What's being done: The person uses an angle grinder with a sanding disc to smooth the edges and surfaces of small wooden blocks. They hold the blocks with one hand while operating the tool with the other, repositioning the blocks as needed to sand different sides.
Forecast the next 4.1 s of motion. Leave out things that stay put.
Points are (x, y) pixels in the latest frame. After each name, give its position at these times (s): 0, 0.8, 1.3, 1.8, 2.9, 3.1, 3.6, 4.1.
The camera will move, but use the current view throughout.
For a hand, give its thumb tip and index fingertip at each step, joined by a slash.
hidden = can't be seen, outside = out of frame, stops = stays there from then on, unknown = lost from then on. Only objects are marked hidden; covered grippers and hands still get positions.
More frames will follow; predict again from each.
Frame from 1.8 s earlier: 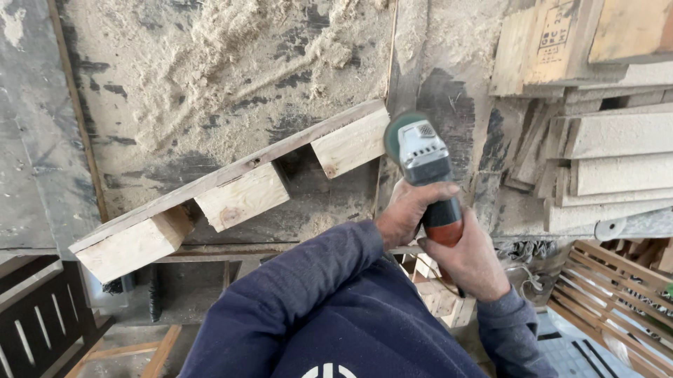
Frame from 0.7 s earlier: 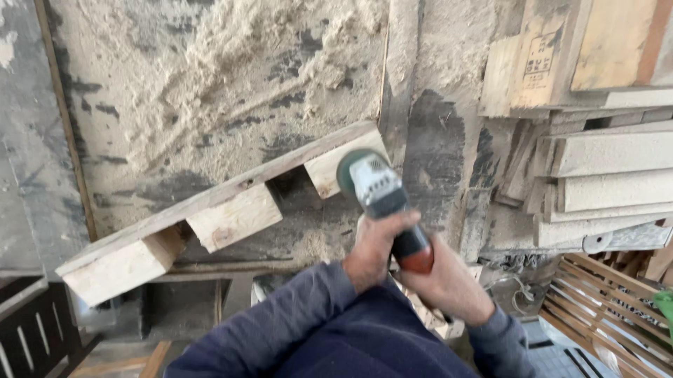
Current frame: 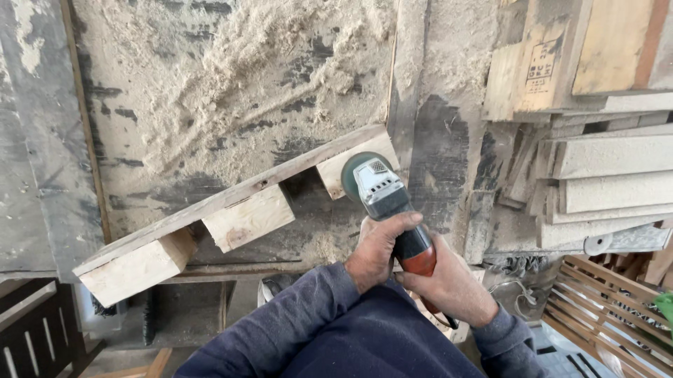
angle grinder with orange handle: (393, 209) (380, 201) (388, 213) (382, 194) (447, 228) (440, 223) (437, 201) (435, 215)
left hand: (415, 206)/(413, 203) (402, 214)/(401, 207) (406, 209)/(409, 204) (403, 214)/(407, 211) (464, 251)/(459, 236) (466, 251)/(455, 220) (403, 300)/(410, 252) (374, 296)/(378, 262)
right hand: (402, 270)/(418, 233) (396, 276)/(411, 242) (403, 272)/(418, 238) (400, 275)/(416, 245) (426, 252)/(429, 239) (432, 237)/(426, 222) (431, 214)/(423, 197) (432, 227)/(413, 208)

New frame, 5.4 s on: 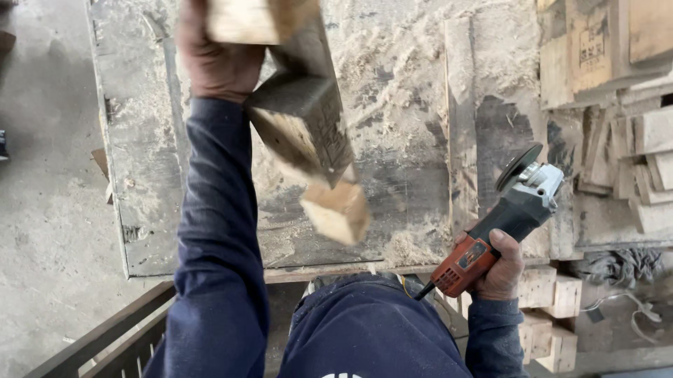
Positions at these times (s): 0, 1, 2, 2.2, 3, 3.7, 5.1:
angle grinder with orange handle: (503, 222) (453, 174) (452, 186) (452, 189) (472, 199) (491, 207) (465, 196)
wooden plank with three blocks: (302, 116) (339, 192) (334, 204) (338, 203) (321, 197) (319, 166) (334, 181)
left hand: (198, 12)/outside (254, 218)/(268, 205) (252, 224)/(218, 201) (250, 199)/(243, 193) (359, 225)/(353, 155) (349, 186)/(333, 133) (361, 185)/(349, 138)
right hand: (499, 238)/(480, 227) (454, 191)/(432, 185) (450, 201)/(439, 190) (451, 204)/(438, 193) (466, 214)/(451, 205) (479, 224)/(467, 217) (465, 207)/(455, 193)

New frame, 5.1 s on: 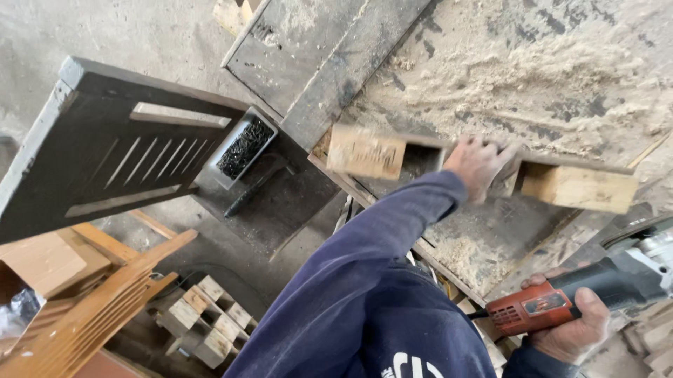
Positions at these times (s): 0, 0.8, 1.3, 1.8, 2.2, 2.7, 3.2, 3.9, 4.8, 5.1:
angle grinder with orange handle: (591, 288) (618, 357) (647, 360) (636, 335) (532, 257) (423, 225) (417, 203) (423, 199) (361, 224) (360, 224)
wooden plank with three blocks: (481, 168) (459, 170) (468, 171) (477, 182) stops
left hand: (479, 187)/(516, 141) (527, 227)/(558, 153) (533, 196)/(575, 159) (516, 306)/(509, 275) (558, 288)/(545, 267) (436, 252)/(435, 227) (384, 287)/(379, 227) (384, 278)/(376, 234) (370, 232)/(377, 225) (369, 233)/(377, 228)
right hand: (586, 297)/(576, 275) (595, 354)/(592, 337) (624, 366)/(621, 343) (625, 347)/(615, 320) (512, 290)/(531, 254) (399, 267)/(419, 242) (391, 238)/(405, 224) (387, 233)/(414, 215) (352, 293)/(371, 267) (351, 297)/(370, 269)

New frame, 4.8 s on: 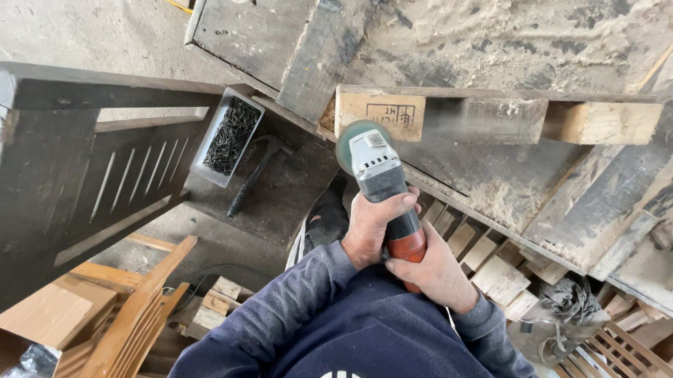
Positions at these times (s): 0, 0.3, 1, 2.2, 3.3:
angle grinder with orange handle: (386, 189) (387, 190) (373, 200) (437, 200) (398, 204)
left hand: (406, 197)/(406, 187) (408, 198)/(409, 191) (392, 202)/(391, 189) (463, 213)/(459, 204) (420, 211)/(417, 198)
right hand: (391, 264)/(399, 233) (393, 269)/(402, 235) (386, 268)/(397, 237) (427, 269)/(441, 246) (407, 270)/(417, 241)

